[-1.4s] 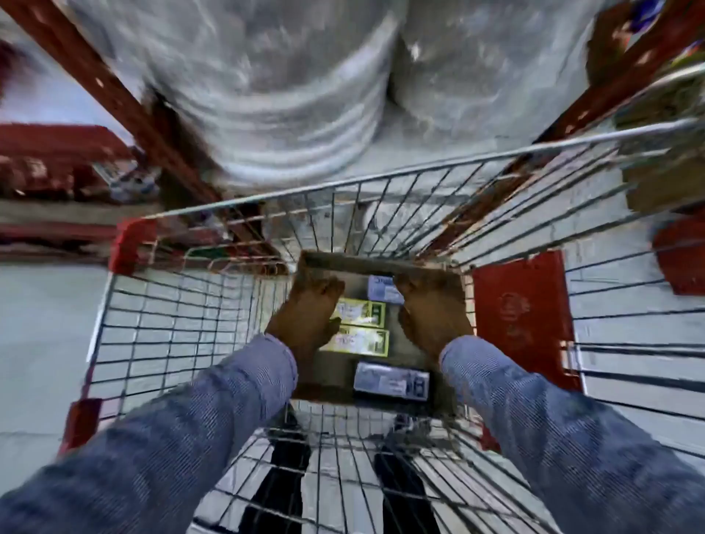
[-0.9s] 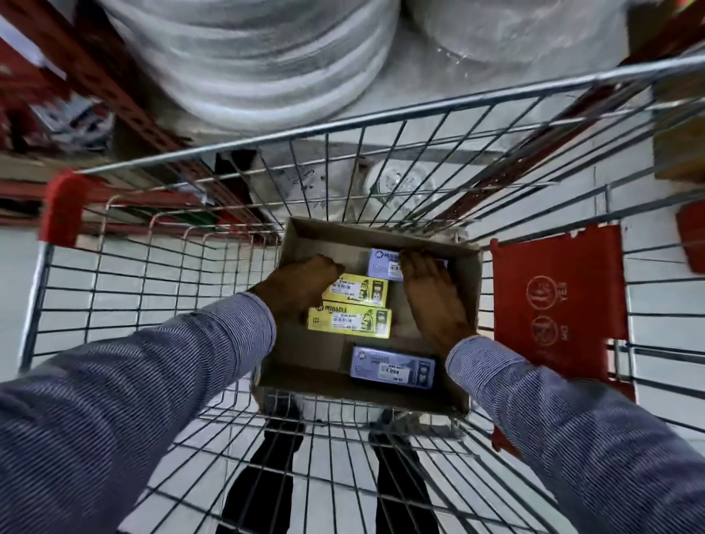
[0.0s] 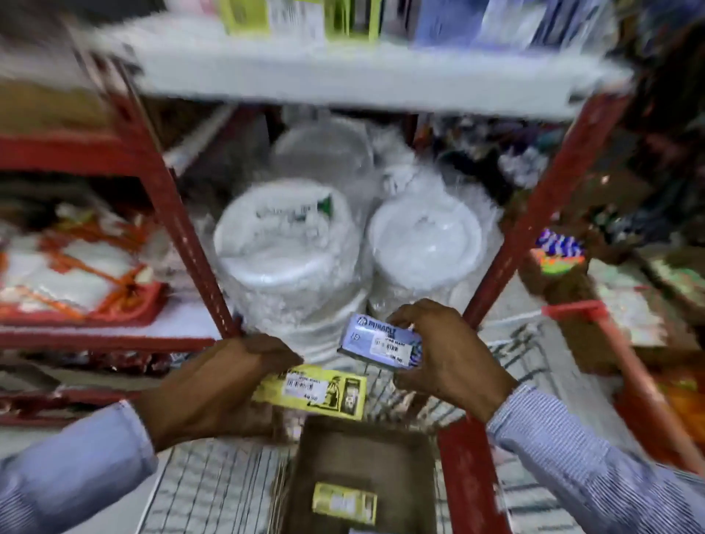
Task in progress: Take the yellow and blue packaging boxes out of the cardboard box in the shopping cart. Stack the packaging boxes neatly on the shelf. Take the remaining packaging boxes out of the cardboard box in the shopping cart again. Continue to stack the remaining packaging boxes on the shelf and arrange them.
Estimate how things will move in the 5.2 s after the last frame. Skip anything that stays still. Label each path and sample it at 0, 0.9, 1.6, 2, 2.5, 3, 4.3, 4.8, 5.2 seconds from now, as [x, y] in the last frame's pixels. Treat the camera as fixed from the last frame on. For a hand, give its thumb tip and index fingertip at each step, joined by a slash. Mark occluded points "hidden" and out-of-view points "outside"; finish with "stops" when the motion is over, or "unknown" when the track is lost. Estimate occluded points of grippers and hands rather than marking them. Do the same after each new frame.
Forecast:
yellow packaging box: [311, 391] outside outside outside outside stops
blue packaging box: [381, 342] outside outside outside outside stops
yellow packaging box: [345, 503] [345, 503] [345, 503] [345, 503] [345, 503] [345, 503] [325, 396] [222, 44] outside
blue packaging box: outside outside outside outside outside outside [379, 446] [466, 158] outside
left hand: [293, 418]/[306, 368] outside outside outside [352, 84]/outside [341, 437]/[349, 383] [320, 422]/[324, 383] [186, 119]/outside outside
right hand: [395, 379]/[395, 332] outside outside outside [467, 70]/outside [425, 446]/[429, 393] [392, 476]/[395, 440] [478, 234]/[508, 188] outside

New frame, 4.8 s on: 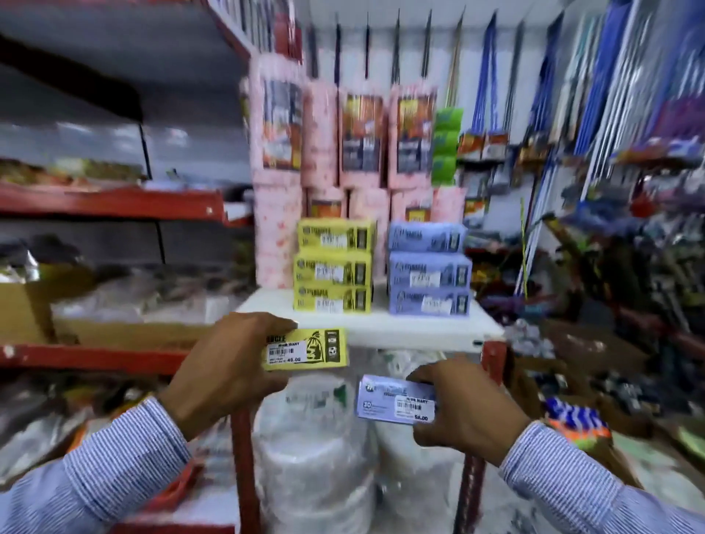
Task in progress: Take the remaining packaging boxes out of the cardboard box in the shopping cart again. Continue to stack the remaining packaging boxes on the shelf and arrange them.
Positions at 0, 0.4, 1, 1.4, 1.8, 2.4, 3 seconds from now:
yellow packaging box: [303, 349] [326, 243] [335, 237] [334, 241] [329, 243] stops
blue packaging box: [401, 401] [431, 250] [433, 235] [428, 230] [428, 230] [428, 230] [443, 236]
left hand: [287, 382]/[294, 325] [314, 271]/[320, 226] [322, 247]/[334, 219] [325, 256]/[332, 219] [315, 266]/[322, 223] [378, 253]/[397, 212] [407, 251]/[416, 222]
right hand: [419, 433]/[430, 407] [437, 279]/[440, 257] [444, 259]/[440, 240] [367, 266]/[376, 214] [339, 263]/[341, 224] [427, 260]/[442, 218] [439, 253]/[454, 215]

